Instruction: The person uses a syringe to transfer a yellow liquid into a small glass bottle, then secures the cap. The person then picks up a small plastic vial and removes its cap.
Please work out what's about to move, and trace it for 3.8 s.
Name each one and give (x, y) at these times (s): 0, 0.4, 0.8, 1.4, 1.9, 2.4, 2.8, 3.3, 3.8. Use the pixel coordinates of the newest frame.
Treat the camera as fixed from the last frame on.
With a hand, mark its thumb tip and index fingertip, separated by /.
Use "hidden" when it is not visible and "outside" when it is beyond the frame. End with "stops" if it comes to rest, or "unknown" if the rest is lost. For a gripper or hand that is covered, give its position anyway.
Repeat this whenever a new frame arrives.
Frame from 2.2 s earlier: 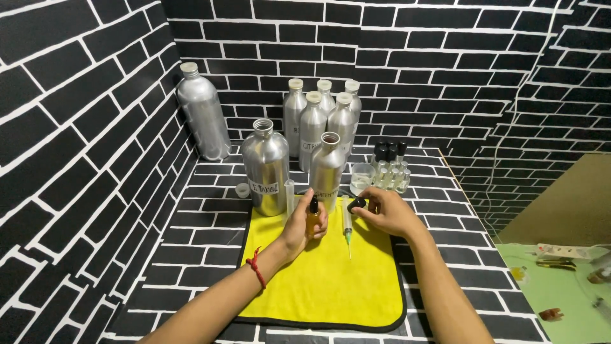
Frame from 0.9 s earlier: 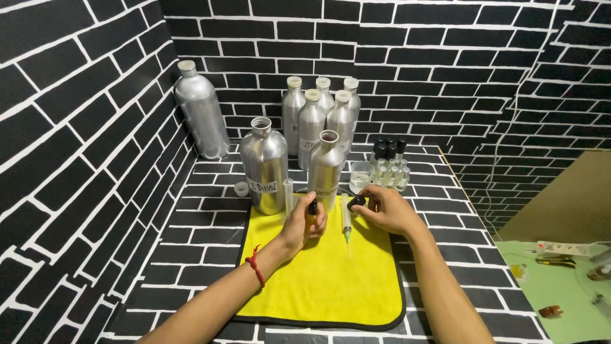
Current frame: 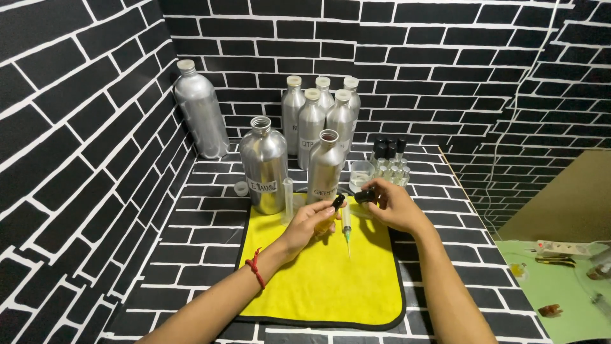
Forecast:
black bottle cap: (365, 196) (364, 195) (354, 200) (346, 210) (345, 211) (343, 213) (340, 215) (339, 215) (347, 207)
left hand: (335, 210)/(344, 208) (334, 204)/(335, 205) (325, 197)/(325, 205) (324, 194)/(327, 206) (319, 197)/(328, 209) (320, 195)/(330, 209) stops
right hand: (369, 206)/(362, 190) (367, 203)/(364, 192) (356, 202)/(352, 198) (349, 211)/(346, 204) (349, 214)/(344, 206) (345, 215)/(341, 208) (343, 216)/(337, 210) (341, 218)/(336, 210) (347, 210)/(346, 205)

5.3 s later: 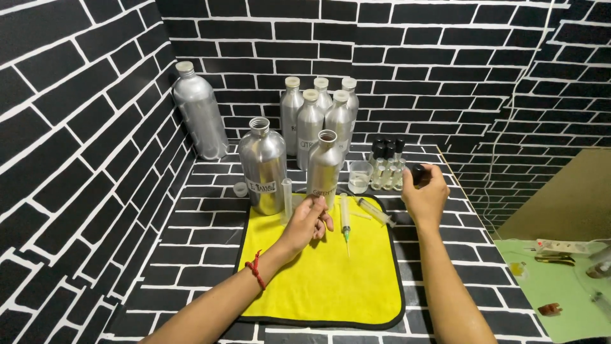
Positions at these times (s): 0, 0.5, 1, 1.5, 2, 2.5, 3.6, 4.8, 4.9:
black bottle cap: (419, 174) (419, 184) stops
small clear vial: (398, 179) (398, 179) (398, 179) (398, 179) (399, 179) (399, 180) (360, 216) (335, 208) (332, 205)
small silver vial cap: hidden hidden hidden hidden hidden hidden (365, 201) (349, 203) (347, 199)
left hand: (321, 197)/(325, 209) (321, 197)/(325, 208) (322, 197)/(325, 209) (323, 198)/(327, 210) (322, 197)/(327, 210) (323, 198)/(328, 210) (327, 202)/(326, 207) (334, 220)/(332, 205) (331, 218)/(328, 203)
right hand: (406, 172)/(417, 169) (409, 187)/(412, 183) (402, 174)/(414, 176) (407, 163)/(409, 160) (400, 170)/(404, 168) (404, 173)/(405, 170) (364, 207)/(361, 202) (353, 205)/(350, 195) (352, 201)/(346, 198)

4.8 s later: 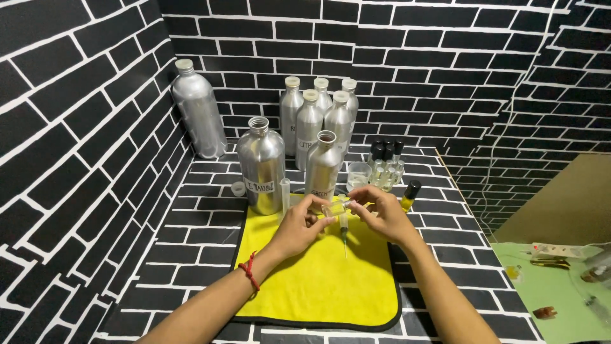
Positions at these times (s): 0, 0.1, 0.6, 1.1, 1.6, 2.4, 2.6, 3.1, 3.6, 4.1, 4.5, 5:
small clear vial: (333, 208) (331, 206) (330, 209) (330, 212) (329, 213) (328, 216) stops
small silver vial cap: (347, 204) (346, 200) (343, 206) (343, 210) (342, 211) (340, 214) stops
left hand: (332, 221)/(330, 206) (329, 218)/(327, 203) (324, 221)/(328, 204) (325, 223)/(326, 207) (324, 223)/(325, 210) (324, 221)/(319, 224) (318, 212)/(315, 231) (332, 225)/(326, 217) (322, 214)/(323, 223) (331, 229)/(328, 212) (330, 225)/(327, 213) (326, 219)/(328, 221)
right hand: (352, 206)/(348, 196) (351, 201)/(344, 198) (344, 198)/(348, 216) (345, 201)/(352, 221) (346, 199)/(352, 218) (345, 200)/(350, 219) (341, 203)/(348, 222) stops

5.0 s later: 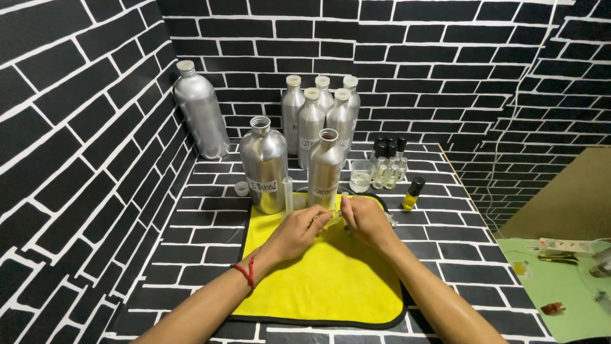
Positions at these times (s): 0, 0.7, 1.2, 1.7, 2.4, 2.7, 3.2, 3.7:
small clear vial: (329, 218) (328, 212) (318, 202) (321, 203) (323, 204) (325, 204) (318, 210) (317, 216)
syringe with green needle hub: (347, 228) (347, 228) (347, 228) (347, 228) (349, 204) stops
left hand: (328, 218)/(331, 220) (328, 217)/(331, 212) (316, 207)/(322, 199) (319, 210)/(322, 201) (325, 212)/(323, 202) (322, 211)/(326, 198) (322, 211)/(327, 212) (326, 213)/(333, 214)
right hand: (342, 201)/(351, 217) (352, 193)/(356, 210) (341, 216)/(337, 207) (339, 228)/(348, 209) (346, 222)/(355, 207) (351, 223)/(358, 211) (357, 219)/(362, 214) (356, 219)/(358, 215)

